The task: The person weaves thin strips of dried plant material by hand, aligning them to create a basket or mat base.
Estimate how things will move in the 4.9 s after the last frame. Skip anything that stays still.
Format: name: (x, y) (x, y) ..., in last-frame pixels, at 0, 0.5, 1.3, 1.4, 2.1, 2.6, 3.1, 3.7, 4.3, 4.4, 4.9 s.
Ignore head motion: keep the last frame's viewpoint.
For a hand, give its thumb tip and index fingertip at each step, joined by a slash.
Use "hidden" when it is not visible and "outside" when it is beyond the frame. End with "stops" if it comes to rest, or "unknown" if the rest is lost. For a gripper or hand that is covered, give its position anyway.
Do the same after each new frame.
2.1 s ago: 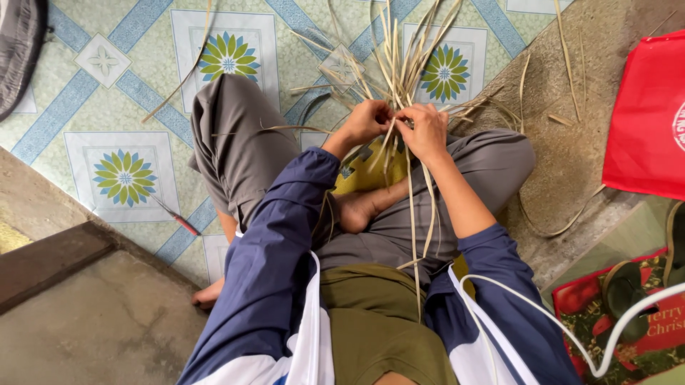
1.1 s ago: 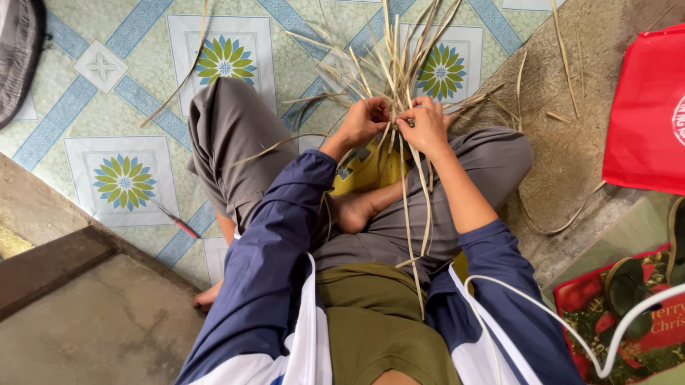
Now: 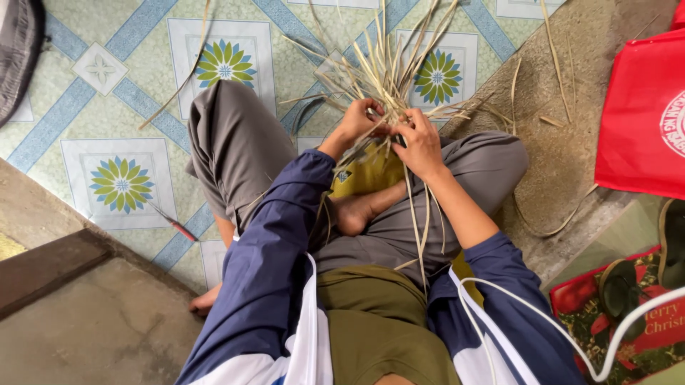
left hand: (393, 128)/(386, 115) (391, 131)/(391, 128) stops
right hand: (393, 144)/(394, 134) (397, 126)/(397, 125) (396, 119)/(400, 118) (393, 120)/(397, 118) (392, 139)/(398, 140) (402, 120)/(394, 92) (402, 134)/(396, 127) (397, 118)/(400, 119) (406, 133)/(402, 120) (401, 129)/(402, 125) (396, 130)/(400, 126)

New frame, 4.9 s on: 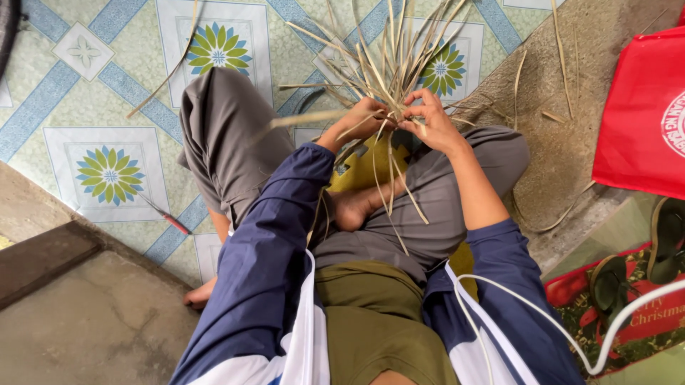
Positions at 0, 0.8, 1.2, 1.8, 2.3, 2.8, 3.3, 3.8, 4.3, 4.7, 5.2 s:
left hand: (397, 127)/(393, 127) (398, 99)/(392, 120) (388, 129)/(387, 132) (391, 131)/(387, 130) (393, 127)/(382, 128) (393, 129)/(385, 128) (392, 127)/(388, 125) (394, 122)/(392, 115) (400, 120)/(395, 110) (399, 117)/(401, 107) (396, 121)/(394, 114)
right hand: (399, 126)/(403, 122) (396, 129)/(409, 127) (395, 129)/(402, 125) (395, 130)/(402, 126) (392, 120)/(399, 114) (399, 105)/(410, 100) (394, 110)/(400, 106) (405, 134)/(409, 107) (398, 123)/(399, 115) (397, 121)/(401, 116) (396, 118)/(399, 107)

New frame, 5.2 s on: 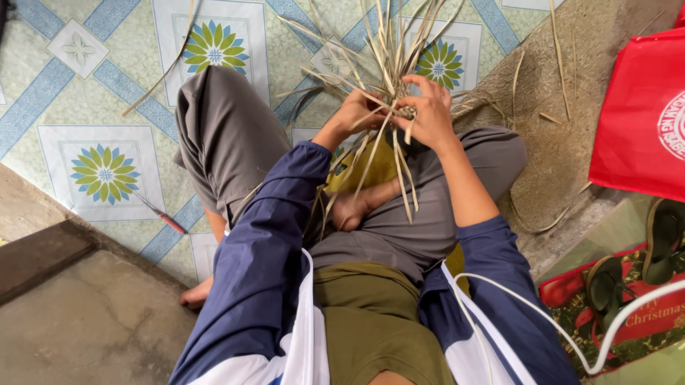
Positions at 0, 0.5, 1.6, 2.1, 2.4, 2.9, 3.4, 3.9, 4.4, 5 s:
left hand: (394, 123)/(392, 115) (392, 123)/(387, 110) (393, 123)/(385, 105) (397, 120)/(391, 117) (390, 125)/(387, 124) (388, 125)/(386, 123) (394, 122)/(385, 124) (389, 129)/(391, 128) (390, 127)/(388, 131) (395, 124)/(390, 124)
right hand: (394, 120)/(397, 109) (392, 112)/(398, 110) (392, 141)/(397, 125) (394, 117)/(401, 123) (395, 110)/(401, 111) (398, 116)/(405, 113) (389, 119)/(396, 116) (392, 136)/(394, 127) (391, 141)/(393, 131) (397, 117)/(403, 117)

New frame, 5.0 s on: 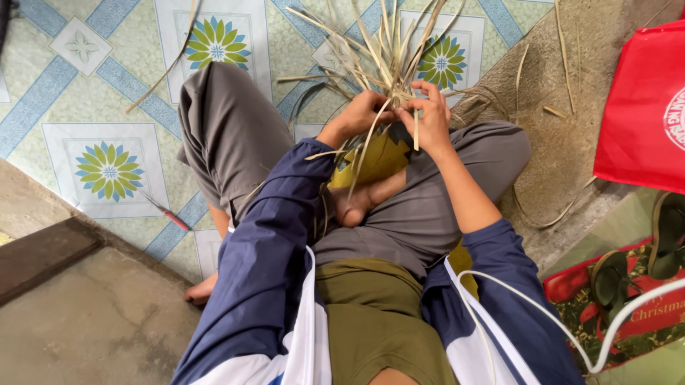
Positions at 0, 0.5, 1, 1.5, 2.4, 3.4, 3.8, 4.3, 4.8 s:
woven bundle of dried plant strips: (399, 94) (400, 92) (396, 96) (399, 97) (524, 155) (516, 171) (517, 177) (510, 177) (518, 172)
left hand: (395, 118)/(390, 118) (392, 117)/(389, 118) (400, 112)/(382, 120) (400, 114)/(396, 115) (514, 176)/(502, 172) (502, 187)/(491, 182) (498, 193)/(487, 184) (495, 189)/(487, 183) (503, 192)/(492, 184)
right hand: (397, 111)/(403, 111) (396, 100)/(409, 101) (395, 106)/(399, 104) (401, 111)/(404, 111) (521, 169)/(526, 164) (512, 220)/(515, 206) (516, 197)/(519, 194) (499, 197)/(506, 189) (511, 190)/(525, 191)

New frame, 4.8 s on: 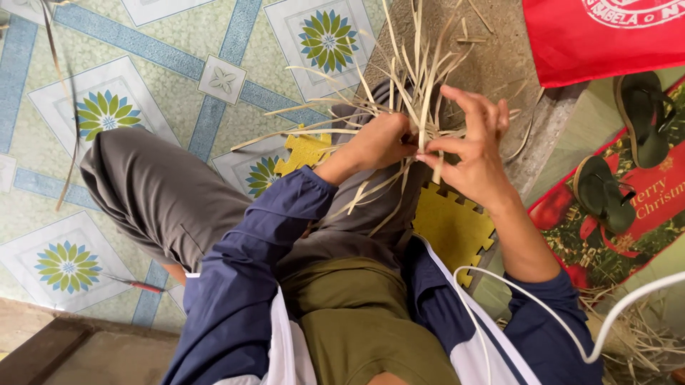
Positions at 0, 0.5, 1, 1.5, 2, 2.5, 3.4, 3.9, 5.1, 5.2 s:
woven bundle of dried plant strips: (423, 130) (418, 117) (419, 125) (417, 130) (416, 129) (411, 133) (407, 129) (411, 127) stops
left hand: (423, 154)/(411, 149) (427, 142)/(421, 143) (421, 162)/(418, 136) (411, 146)/(405, 148) (410, 148)/(403, 147) (401, 151)/(393, 150) (401, 154)/(402, 149) (400, 148)/(404, 144) (409, 147)/(398, 126) (409, 145)/(398, 123)
right hand: (415, 154)/(430, 150) (391, 153)/(384, 152) (367, 139)/(365, 132) (420, 136)/(425, 103) (412, 141)/(416, 130) (410, 137)/(416, 130) (410, 149)/(418, 141) (407, 151)/(417, 148) (414, 149)/(420, 152) (417, 148)/(422, 148)

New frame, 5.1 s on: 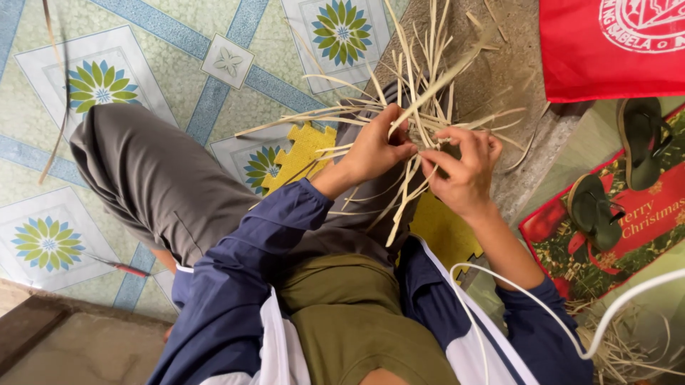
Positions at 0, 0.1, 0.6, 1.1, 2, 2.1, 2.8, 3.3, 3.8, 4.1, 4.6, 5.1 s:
left hand: (415, 150)/(406, 127) (416, 149)/(408, 125) (422, 158)/(423, 130) (416, 153)/(420, 146) (419, 149)/(420, 142) (419, 148)/(420, 144) (421, 151)/(420, 156) (414, 144)/(413, 152) (417, 149)/(415, 148) (423, 153)/(419, 149) (420, 147)/(420, 147) (417, 147)/(418, 142)
right hand: (423, 154)/(428, 157) (425, 153)/(430, 153) (427, 134)/(433, 133) (446, 129)/(454, 130) (425, 145)/(431, 140) (422, 142)/(430, 137) (414, 161)/(415, 163) (424, 157)/(424, 158) (418, 137)/(428, 139) (406, 144)/(410, 135) (460, 119)/(474, 116) (425, 144)/(436, 140)

